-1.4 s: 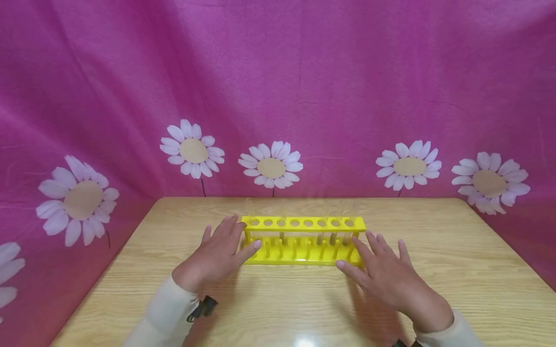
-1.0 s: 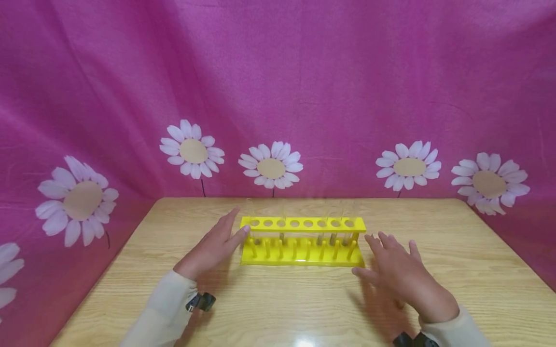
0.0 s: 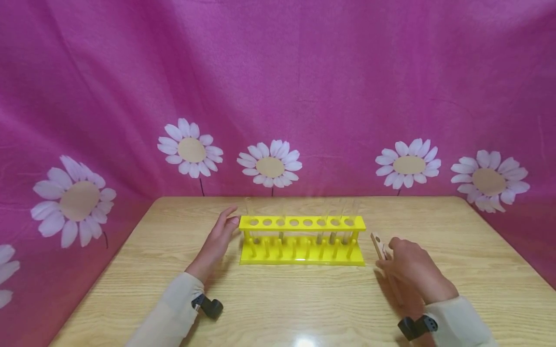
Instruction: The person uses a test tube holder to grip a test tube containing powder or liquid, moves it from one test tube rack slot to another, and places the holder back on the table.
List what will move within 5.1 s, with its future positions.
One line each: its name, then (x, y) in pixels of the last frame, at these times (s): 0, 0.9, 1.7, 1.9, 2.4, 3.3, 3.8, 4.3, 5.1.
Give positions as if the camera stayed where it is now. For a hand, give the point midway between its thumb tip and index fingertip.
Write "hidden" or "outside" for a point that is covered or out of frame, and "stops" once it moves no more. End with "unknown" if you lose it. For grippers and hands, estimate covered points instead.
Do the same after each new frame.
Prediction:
wooden test tube holder clamp: (382, 256) (383, 257) (382, 253) (381, 252) (381, 252) (386, 237) (388, 225) (382, 210) (354, 197)
right hand: (382, 258) (384, 261) (384, 260) (385, 260) (388, 260) (387, 244) (388, 233) (382, 218) (355, 204)

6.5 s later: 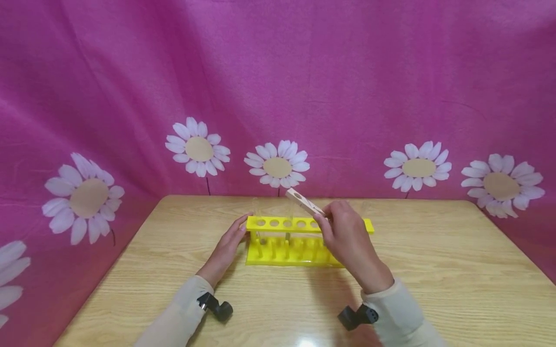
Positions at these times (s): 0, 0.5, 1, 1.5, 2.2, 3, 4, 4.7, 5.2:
wooden test tube holder clamp: (312, 208) (310, 210) (307, 213) (305, 219) (303, 222) (303, 223) (304, 222) (307, 216) (307, 214)
glass test tube with dark powder: (288, 223) (288, 223) (288, 223) (288, 223) (288, 223) (288, 223) (288, 223) (291, 215) (291, 211)
right hand: (320, 217) (317, 219) (314, 221) (314, 226) (313, 228) (311, 230) (313, 229) (316, 225) (315, 223)

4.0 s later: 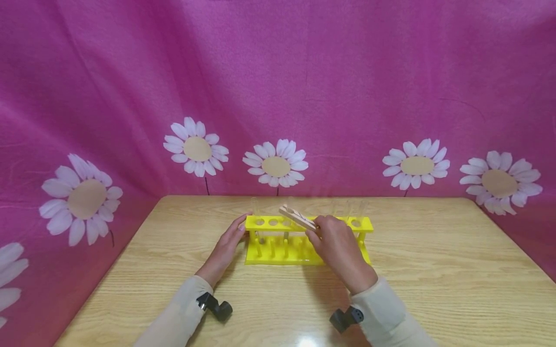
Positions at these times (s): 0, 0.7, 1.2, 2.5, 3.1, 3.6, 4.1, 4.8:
wooden test tube holder clamp: (303, 221) (305, 215) (305, 213) (320, 202) (326, 203) (322, 208) (316, 216) (313, 220)
glass test tube with dark powder: (287, 222) (290, 215) (290, 211) (302, 199) (308, 199) (306, 205) (302, 215) (300, 221)
right hand: (312, 228) (315, 224) (314, 222) (325, 215) (330, 213) (328, 221) (324, 226) (320, 228)

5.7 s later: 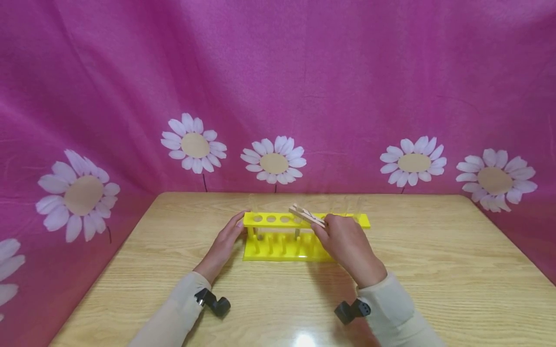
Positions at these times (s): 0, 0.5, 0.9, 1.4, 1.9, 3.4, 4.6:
wooden test tube holder clamp: (311, 218) (311, 217) (312, 216) (311, 212) (314, 208) (370, 197) (415, 200)
right hand: (319, 228) (319, 226) (319, 227) (318, 224) (319, 221) (372, 210) (419, 206)

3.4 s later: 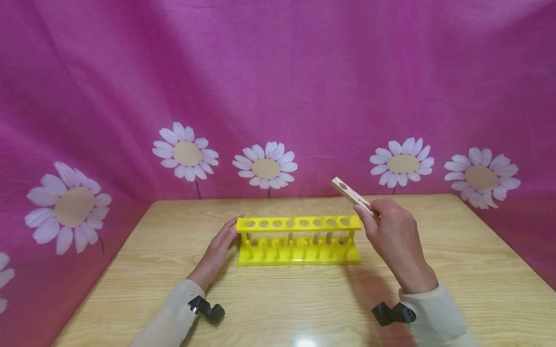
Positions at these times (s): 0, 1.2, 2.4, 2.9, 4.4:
wooden test tube holder clamp: (358, 199) (403, 199) (399, 224) (398, 230) (397, 234)
right hand: (361, 211) (407, 206) (405, 235) (403, 245) (404, 245)

